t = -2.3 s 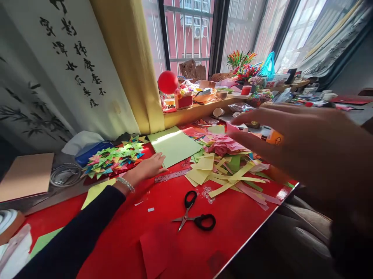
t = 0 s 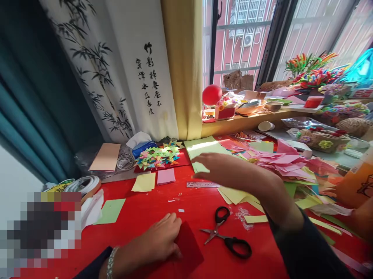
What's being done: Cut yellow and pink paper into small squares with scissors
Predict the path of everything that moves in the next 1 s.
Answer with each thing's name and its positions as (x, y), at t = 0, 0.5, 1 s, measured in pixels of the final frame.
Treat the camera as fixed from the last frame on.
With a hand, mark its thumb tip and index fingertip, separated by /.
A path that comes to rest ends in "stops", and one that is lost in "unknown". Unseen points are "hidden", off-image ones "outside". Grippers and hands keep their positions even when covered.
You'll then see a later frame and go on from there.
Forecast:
red paper sheet: (186, 248) (118, 189) (61, 208)
black-handled scissors: (223, 234) (224, 223) (254, 224)
left hand: (179, 255)/(182, 234) (122, 187)/(115, 194) (113, 185)/(108, 186)
right hand: (195, 178)/(194, 169) (218, 275)/(203, 234) (246, 270)/(235, 234)

